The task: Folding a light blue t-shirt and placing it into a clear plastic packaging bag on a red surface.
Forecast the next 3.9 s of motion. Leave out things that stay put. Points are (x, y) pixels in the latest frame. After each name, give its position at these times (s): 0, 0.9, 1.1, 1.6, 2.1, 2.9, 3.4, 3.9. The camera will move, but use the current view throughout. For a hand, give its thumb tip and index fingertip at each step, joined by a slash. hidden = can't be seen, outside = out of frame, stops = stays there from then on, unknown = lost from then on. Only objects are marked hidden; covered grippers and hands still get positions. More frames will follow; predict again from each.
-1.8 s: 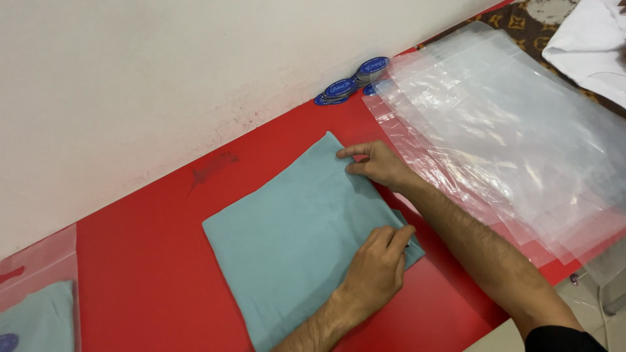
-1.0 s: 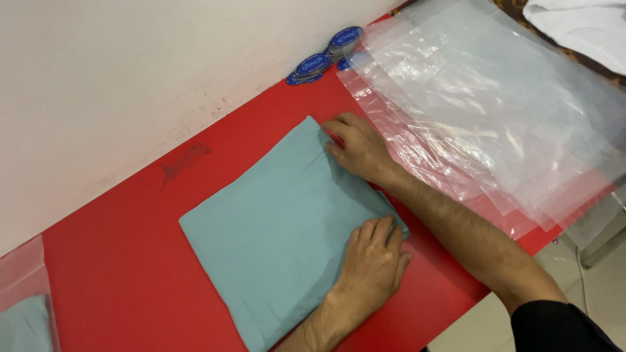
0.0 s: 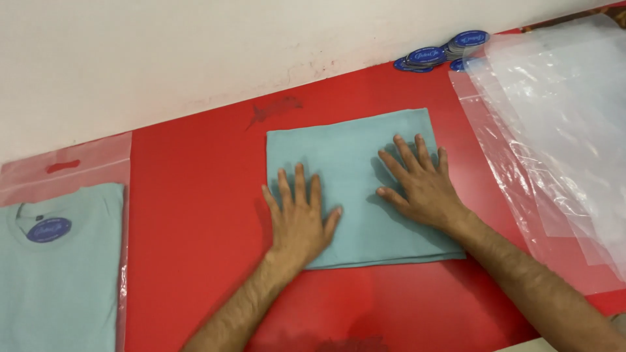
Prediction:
light blue t-shirt: (358, 191) (329, 204) (330, 203) (372, 207) (312, 339) (295, 205) (309, 209) (316, 220)
left hand: (339, 212)/(316, 178) (357, 164)/(356, 146) (404, 179)/(417, 150) (411, 160)/(425, 142) (275, 152)/(247, 156) (237, 232)/(245, 226) (292, 204)/(288, 181) (324, 217)/(308, 188)
right hand: (376, 188)/(380, 152) (415, 191)/(433, 167) (418, 184)/(429, 174) (392, 226)/(406, 169) (485, 190)/(491, 173) (405, 184)/(399, 188) (377, 178)/(381, 155) (343, 204)/(349, 174)

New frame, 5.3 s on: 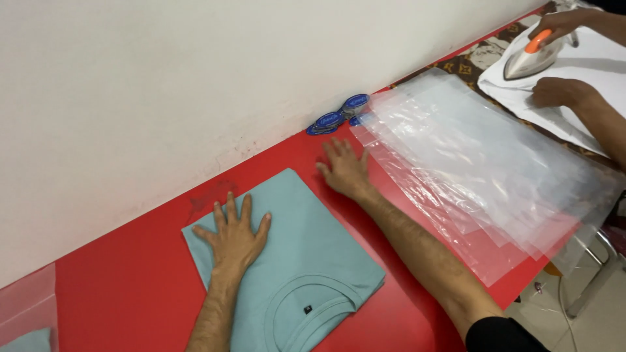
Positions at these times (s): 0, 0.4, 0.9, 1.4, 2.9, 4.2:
light blue t-shirt: (279, 262) (309, 286) (309, 286) (309, 286) (309, 286) (356, 320)
clear plastic packaging bag: (484, 156) (484, 156) (500, 169) (291, 251) (214, 252) (208, 215)
left hand: (266, 215)/(248, 197) (326, 248)/(309, 215) (337, 261)/(325, 235) (196, 204)/(243, 197) (162, 191)/(162, 184) (255, 285)/(255, 261)
right hand: (318, 164)/(323, 144) (432, 146)/(441, 143) (445, 154)/(430, 145) (313, 293)/(314, 296) (232, 253)/(233, 228) (362, 331)/(345, 308)

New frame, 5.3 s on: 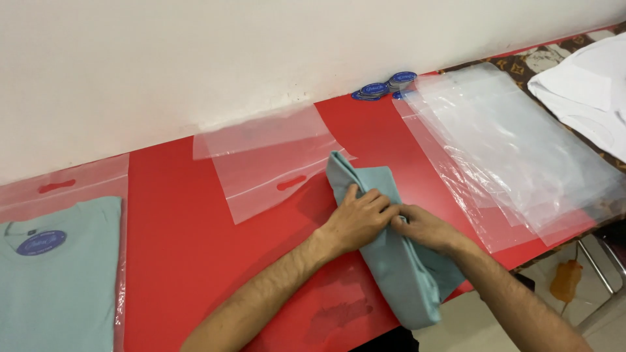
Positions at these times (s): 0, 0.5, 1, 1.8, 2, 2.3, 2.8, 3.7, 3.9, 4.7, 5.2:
light blue t-shirt: (396, 242) (413, 240) (415, 240) (416, 238) (417, 238) (414, 239) (373, 225) (371, 237) (350, 236) (316, 235) (321, 221)
clear plastic packaging bag: (274, 156) (278, 156) (284, 158) (280, 171) (280, 172) (280, 170) (287, 173) (291, 178) (290, 186) (270, 199) (286, 183)
left hand: (385, 210)/(392, 211) (309, 204)/(300, 183) (300, 187)/(297, 187) (330, 207)/(320, 195) (317, 199)/(317, 194) (318, 185)/(309, 183) (310, 190)/(307, 177) (304, 196)/(314, 180) (312, 196)/(324, 185) (308, 208)/(317, 199) (281, 232)/(274, 212)
right hand: (390, 218)/(384, 223) (415, 221)/(408, 216) (418, 230)/(406, 213) (420, 232)/(410, 215) (420, 232)/(409, 215) (419, 235)/(408, 220) (381, 227)/(365, 220) (367, 226)/(353, 223) (345, 222)/(335, 222) (314, 221)/(313, 221) (318, 210)/(316, 193)

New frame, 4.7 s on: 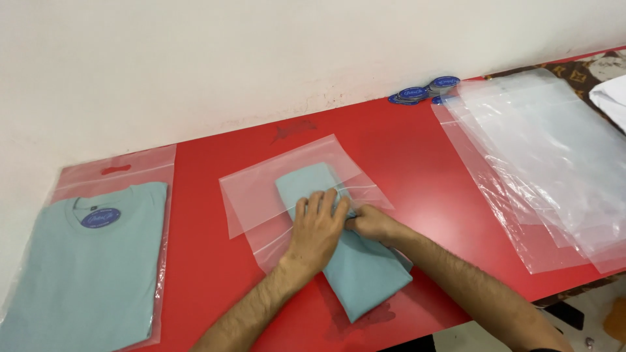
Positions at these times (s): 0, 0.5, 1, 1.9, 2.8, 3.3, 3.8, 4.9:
light blue t-shirt: (340, 238) (347, 224) (351, 214) (356, 197) (336, 171) (336, 174) (327, 178) (336, 182)
clear plastic packaging bag: (298, 198) (315, 183) (321, 173) (322, 189) (328, 191) (336, 197) (335, 204) (351, 202)
left hand: (335, 209)/(344, 201) (306, 232)/(301, 212) (309, 210)/(300, 202) (339, 226)/(337, 202) (358, 257)/(374, 229) (385, 286)/(385, 250) (251, 166)/(248, 169) (277, 183)/(269, 165)
right hand: (340, 223)/(338, 223) (345, 213)/(343, 196) (355, 209)/(354, 189) (344, 176)/(343, 146) (337, 164)/(336, 132) (338, 150)/(340, 154) (275, 165)/(289, 147) (298, 160)/(304, 150)

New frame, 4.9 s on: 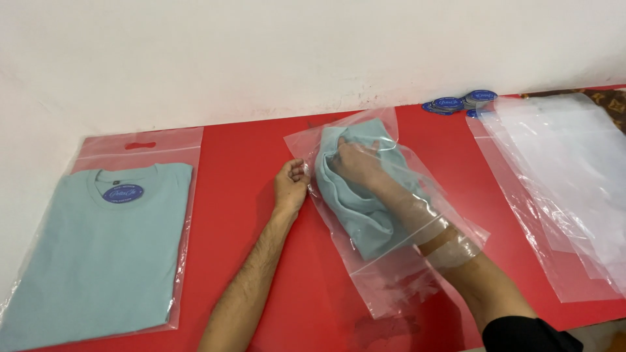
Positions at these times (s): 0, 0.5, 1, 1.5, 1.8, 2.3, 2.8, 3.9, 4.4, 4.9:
clear plastic packaging bag: (381, 207) (378, 207) (379, 203) (383, 203) (382, 203) (384, 206) (383, 214) (381, 215) (382, 216) (394, 214)
left hand: (308, 179)/(301, 160) (292, 166)/(290, 160) (310, 183)/(308, 167) (302, 180)/(302, 169) (305, 180)/(307, 171) (307, 178)/(306, 170) (303, 173)/(299, 166) (306, 178)/(301, 166) (320, 177)/(313, 163) (353, 210)/(336, 189)
right hand: (334, 159)/(339, 149) (312, 167)/(295, 149) (301, 163)/(299, 140) (316, 158)/(316, 149) (349, 175)/(351, 183) (368, 226)/(357, 191) (357, 274)/(342, 233) (364, 270)/(356, 246) (389, 235)/(386, 211) (410, 222)/(423, 198)

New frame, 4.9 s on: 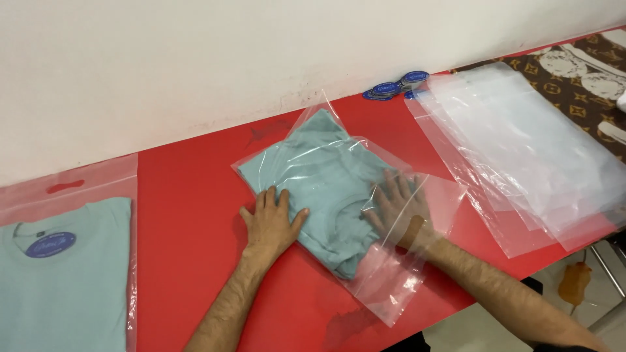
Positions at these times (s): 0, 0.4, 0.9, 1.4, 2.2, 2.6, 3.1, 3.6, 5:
clear plastic packaging bag: (347, 207) (350, 207) (348, 204) (348, 207) (351, 196) stops
left hand: (305, 211)/(286, 193) (299, 158)/(288, 145) (308, 138)/(297, 131) (307, 142)/(295, 132) (284, 168)/(270, 156) (282, 172)/(268, 162) stops
right hand: (364, 212)/(373, 186) (368, 218)/(374, 186) (370, 211)/(378, 179) (369, 196)/(376, 169) (367, 248)/(357, 207) (374, 260)/(365, 235) (371, 238)/(367, 230) (369, 214)/(372, 214) (366, 244)/(359, 203)

